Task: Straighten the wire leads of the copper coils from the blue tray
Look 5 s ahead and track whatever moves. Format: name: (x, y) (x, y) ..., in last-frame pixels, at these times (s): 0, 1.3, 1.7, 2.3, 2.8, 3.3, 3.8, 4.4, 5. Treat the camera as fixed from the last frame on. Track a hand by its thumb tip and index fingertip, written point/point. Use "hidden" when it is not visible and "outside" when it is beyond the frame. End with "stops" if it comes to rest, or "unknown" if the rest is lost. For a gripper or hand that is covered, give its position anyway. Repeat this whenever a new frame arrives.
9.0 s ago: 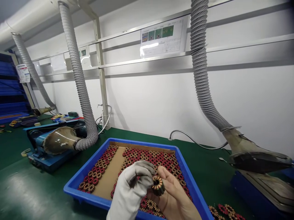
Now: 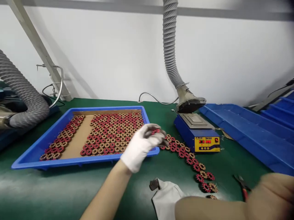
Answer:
red copper-wound coil: (155, 131) (116, 130) (120, 132) (120, 133) (119, 132) (120, 129) (120, 129) (122, 131) (116, 130)
left hand: (166, 138)/(162, 130) (125, 130)/(124, 137) (117, 127)/(123, 131) (125, 139)/(122, 131) (126, 143)/(122, 130) (127, 134)/(123, 128) (119, 124)/(122, 128) (118, 123)/(123, 129) (120, 134)/(125, 126)

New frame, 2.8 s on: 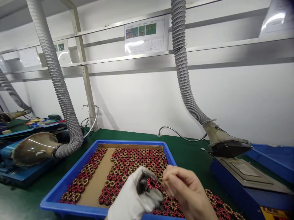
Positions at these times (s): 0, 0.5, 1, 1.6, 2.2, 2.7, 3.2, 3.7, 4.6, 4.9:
red copper-wound coil: (152, 184) (155, 182) (155, 182) (158, 185) (153, 185) (154, 191) (157, 189) (160, 188) (162, 191) (161, 190)
left hand: (162, 204)/(155, 183) (163, 191)/(155, 179) (157, 178)/(154, 178) (156, 177)/(155, 180) (162, 196)/(159, 178) (182, 215)/(155, 185) (178, 202)/(157, 181) (153, 182)/(162, 184) (158, 183)/(160, 188) (158, 184)/(158, 188)
right hand: (169, 172)/(166, 184) (159, 178)/(159, 190) (160, 178)/(161, 192) (161, 174)/(162, 187) (163, 180)/(163, 196) (161, 188)/(159, 195) (161, 184)/(163, 200) (164, 181)/(166, 198) (165, 179)/(166, 195) (164, 180)/(166, 198)

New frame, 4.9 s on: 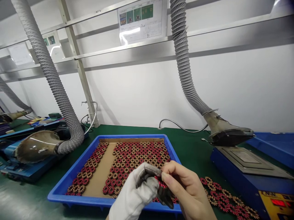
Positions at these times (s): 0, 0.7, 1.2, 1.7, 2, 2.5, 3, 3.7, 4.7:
red copper-wound coil: (161, 182) (153, 185) (158, 184) (159, 181) (158, 180) (159, 180) (159, 180) (153, 178) (153, 185)
left hand: (157, 176)/(158, 179) (155, 188)/(160, 181) (176, 195)/(161, 181) (158, 176)/(158, 177) (157, 176)/(160, 174) (156, 175)/(161, 176) (153, 175)/(160, 175) (155, 183)/(158, 172) (170, 186)/(160, 192)
right hand: (164, 172)/(166, 188) (166, 173)/(161, 181) (177, 170)/(175, 183) (163, 174)/(165, 189) (164, 175)/(166, 190) (164, 174)/(167, 189) (163, 173)/(164, 187) (163, 176)/(168, 191) (158, 180)/(163, 194)

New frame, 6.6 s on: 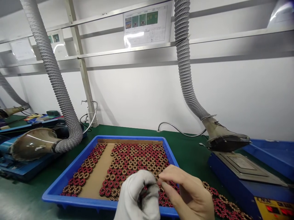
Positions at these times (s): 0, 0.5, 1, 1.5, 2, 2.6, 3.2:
right hand: (163, 182)/(158, 183) (163, 183)/(162, 197) (160, 185)/(155, 186) (165, 180)/(164, 193) (162, 185)/(157, 192) (160, 184)/(156, 187) (164, 179)/(168, 202)

